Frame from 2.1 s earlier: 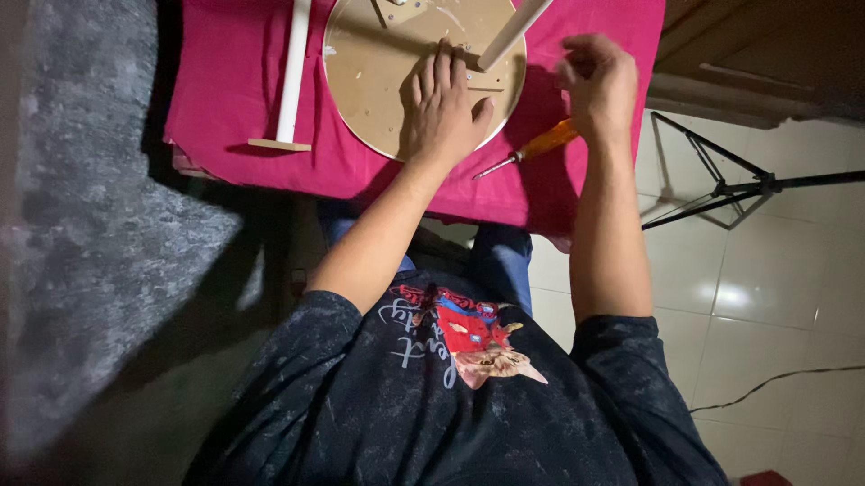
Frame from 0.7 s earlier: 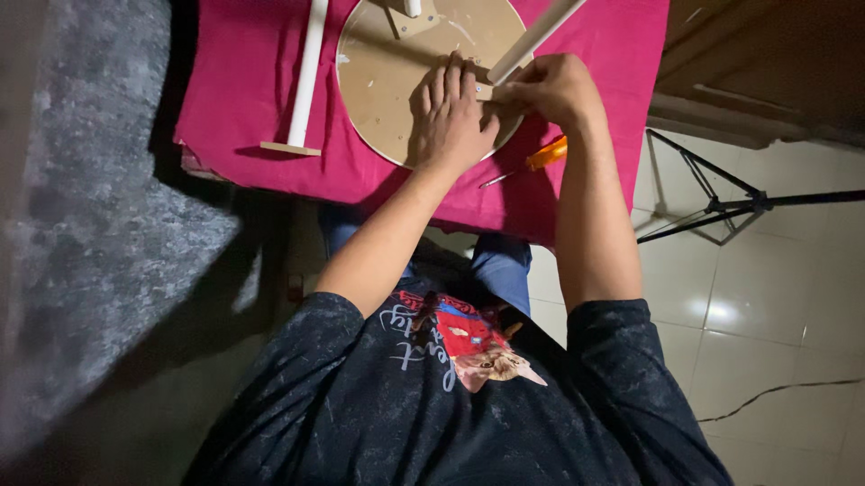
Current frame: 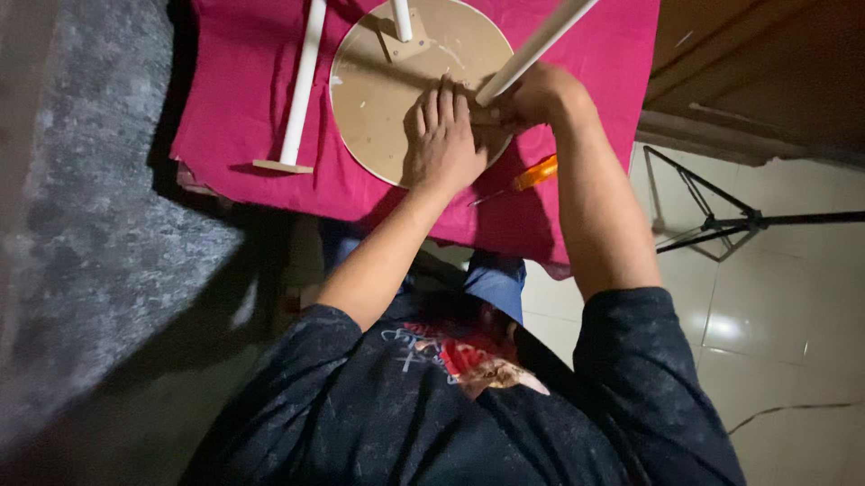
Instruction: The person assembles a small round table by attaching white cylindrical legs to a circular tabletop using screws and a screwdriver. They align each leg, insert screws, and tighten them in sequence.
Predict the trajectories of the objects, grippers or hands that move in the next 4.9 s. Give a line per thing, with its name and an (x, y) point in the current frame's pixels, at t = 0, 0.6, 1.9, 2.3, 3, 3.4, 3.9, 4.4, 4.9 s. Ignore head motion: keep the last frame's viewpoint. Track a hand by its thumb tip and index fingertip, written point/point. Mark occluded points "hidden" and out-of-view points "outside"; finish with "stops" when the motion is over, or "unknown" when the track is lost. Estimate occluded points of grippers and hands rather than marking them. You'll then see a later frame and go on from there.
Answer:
orange-handled screwdriver: (526, 180) (526, 180) (526, 180) (526, 180) (526, 173) (551, 117) (526, 102) (521, 100) (521, 97)
left hand: (482, 148)/(456, 85) (483, 124)/(457, 74) (485, 117)/(476, 108) (488, 113)/(488, 109) (487, 113)/(485, 108) (486, 116)/(492, 104) (490, 114)/(487, 111) stops
right hand: (497, 112)/(485, 93) (517, 102)/(526, 104) (496, 114)/(501, 114) (499, 107)/(504, 106) (530, 177)/(547, 145) (552, 120)/(583, 103) (555, 94)/(557, 69) (552, 94)/(551, 70) (542, 95)/(550, 65)

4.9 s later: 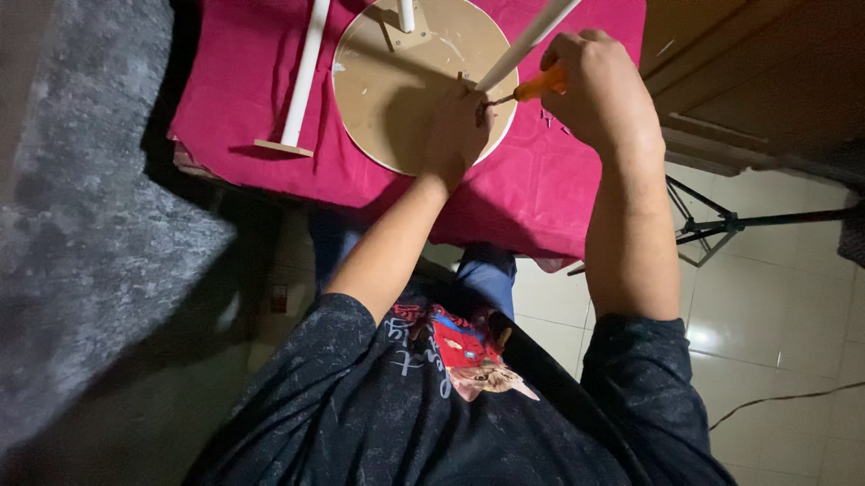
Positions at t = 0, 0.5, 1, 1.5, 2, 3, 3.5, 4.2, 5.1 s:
orange-handled screwdriver: (530, 89) (509, 87) (499, 84) (511, 72) (522, 80) (506, 69) (494, 67) (496, 64) (506, 72)
left hand: (489, 109)/(486, 108) (488, 106)/(483, 104) (503, 65)/(505, 46) (531, 75)/(517, 22) (534, 63)/(532, 25) (534, 77)/(526, 47) (524, 64)/(518, 31) (520, 45)/(508, 38) (533, 76)/(527, 45)
right hand: (545, 91)/(556, 62) (517, 68)/(535, 34) (508, 55)/(533, 35) (538, 39)/(558, 10) (538, 40)/(562, 24) (531, 48)/(544, 33) (513, 40)/(531, 28) (509, 37)/(528, 53) (525, 33)/(542, 37)

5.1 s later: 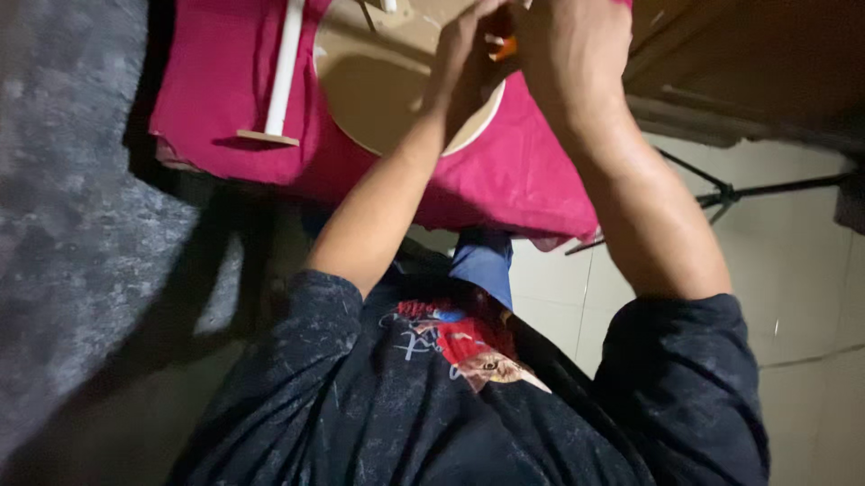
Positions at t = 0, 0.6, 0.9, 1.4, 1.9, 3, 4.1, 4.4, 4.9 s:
orange-handled screwdriver: (503, 49) (490, 42) (507, 50) (508, 67) (505, 66) (509, 70) (504, 60) stops
left hand: (532, 52)/(524, 19) (510, 48)/(508, 18) (521, 53)/(508, 37) (488, 107)/(474, 56) (495, 98)/(477, 56) (490, 106)/(474, 53) (520, 60)/(522, 28) (538, 59)/(524, 19) (529, 52)/(518, 12)
right hand: (522, 6)/(540, 9) (502, 39)/(512, 6) (533, 27)/(542, 26) (518, 54)/(537, 21) (510, 58)/(545, 31) (524, 57)/(557, 17) (525, 23)/(551, 7) (518, 15)/(563, 56) (513, 19)/(551, 51)

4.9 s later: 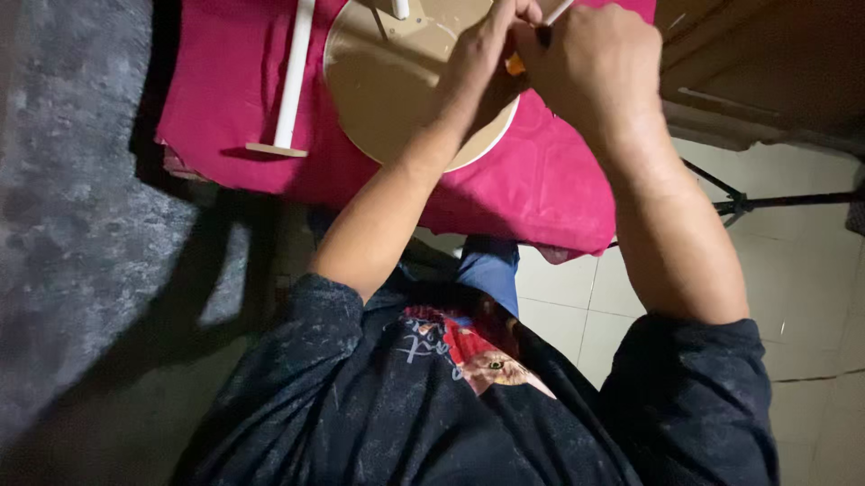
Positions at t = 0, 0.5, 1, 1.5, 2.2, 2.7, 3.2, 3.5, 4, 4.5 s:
orange-handled screwdriver: (516, 63) (516, 73) (512, 62) (509, 69) (625, 53) (588, 55) (635, 54) (585, 138) (543, 106) (542, 69)
white table leg with wooden mounting plate: (553, 12) (553, 12) (553, 12) (553, 12) (553, 12) (553, 12) (527, 26) (534, 34) (539, 26) (544, 19)
left hand: (540, 57)/(529, 17) (545, 71)/(537, 21) (540, 49)/outside (533, 71)/(537, 25) (481, 91)/(470, 55) (475, 83)/(472, 75) (475, 86)/(469, 64) (474, 103)/(466, 52) (457, 103)/(470, 51) (463, 106)/(468, 63)
right hand: (523, 25)/(563, 57) (536, 30)/(571, 43) (527, 15)/(556, 30) (527, 41)/(566, 56) (688, 54)/(698, 63) (606, 93)/(631, 83) (687, 93)/(706, 68) (633, 93)/(626, 105) (513, 65)/(528, 50) (516, 56)/(529, 47)

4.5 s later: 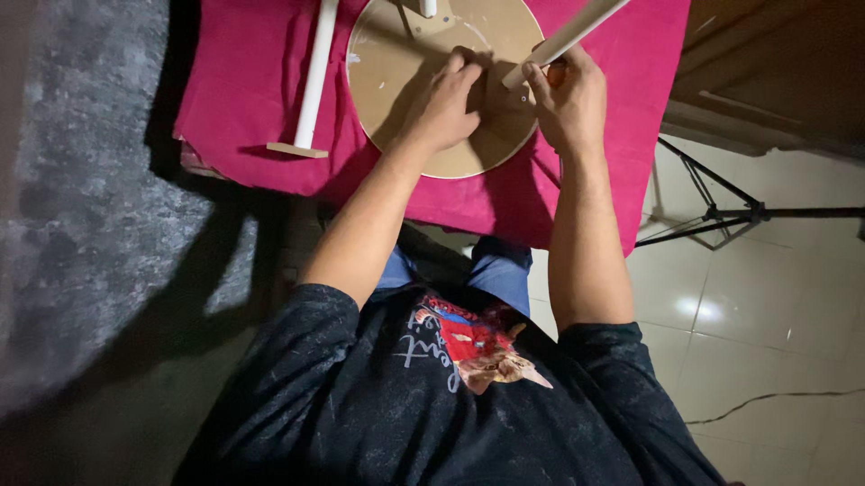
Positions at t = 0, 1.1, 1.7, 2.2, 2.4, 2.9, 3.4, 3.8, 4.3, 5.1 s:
orange-handled screwdriver: (556, 81) (551, 132) (540, 71) (518, 76) (519, 74) (511, 82) (506, 82) (501, 82) (513, 81) (510, 75)
white table leg with wooden mounting plate: (564, 38) (596, 28) stops
left hand: (473, 113)/(480, 70) (490, 85)/(494, 82) (489, 95)/(493, 87) (490, 95)/(491, 88) (489, 96)/(490, 90) (494, 105)/(491, 94) (500, 96)/(493, 90) (486, 103)/(480, 72) (488, 110)/(482, 67) (498, 118)/(498, 67)
right hand: (530, 66)/(543, 58) (569, 74)/(572, 57) (574, 51)/(601, 22) (527, 82)/(539, 42) (519, 72)/(529, 41) (514, 62)/(559, 52) (507, 48)/(551, 42) (524, 77)/(522, 49) (536, 72)/(536, 49) (532, 71)/(535, 27)

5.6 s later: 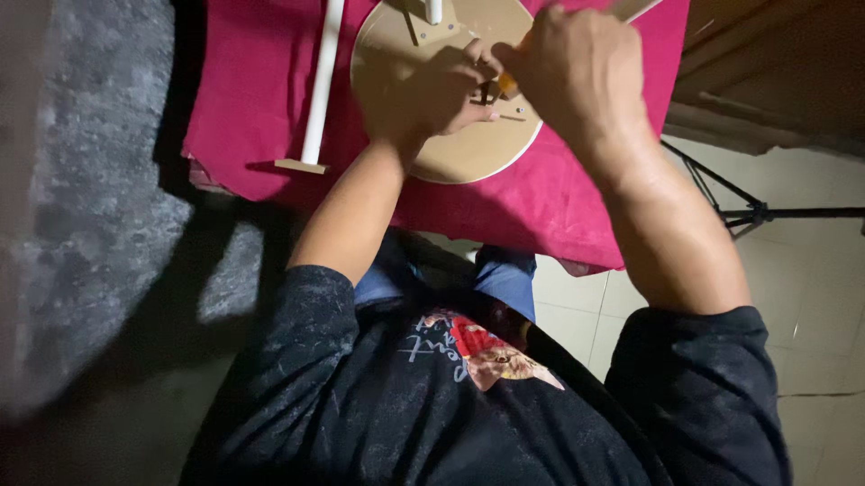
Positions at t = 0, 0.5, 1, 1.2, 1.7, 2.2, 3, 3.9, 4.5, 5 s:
orange-handled screwdriver: (507, 81) (506, 79) (503, 70) (502, 66) (499, 56) (512, 54) hidden (649, 82) (602, 116) (585, 136)
left hand: (497, 118)/(494, 76) (499, 106)/(501, 63) (516, 73)/(517, 38) (502, 69)/(512, 40) (520, 72)/(511, 17) (506, 37)/(517, 14) (490, 13)/(507, 32) (488, 121)/(475, 66) (494, 104)/(493, 83) (518, 114)/(521, 112)
right hand: (500, 65)/(549, 52) (496, 36)/(536, 25) (506, 42)/(524, 44) (512, 42)/(537, 38) (500, 54)/(527, 27) (506, 47)/(526, 27) (486, 19)/(514, 23) (699, 90)/(700, 99) (644, 136)/(648, 134) (632, 145)/(635, 140)

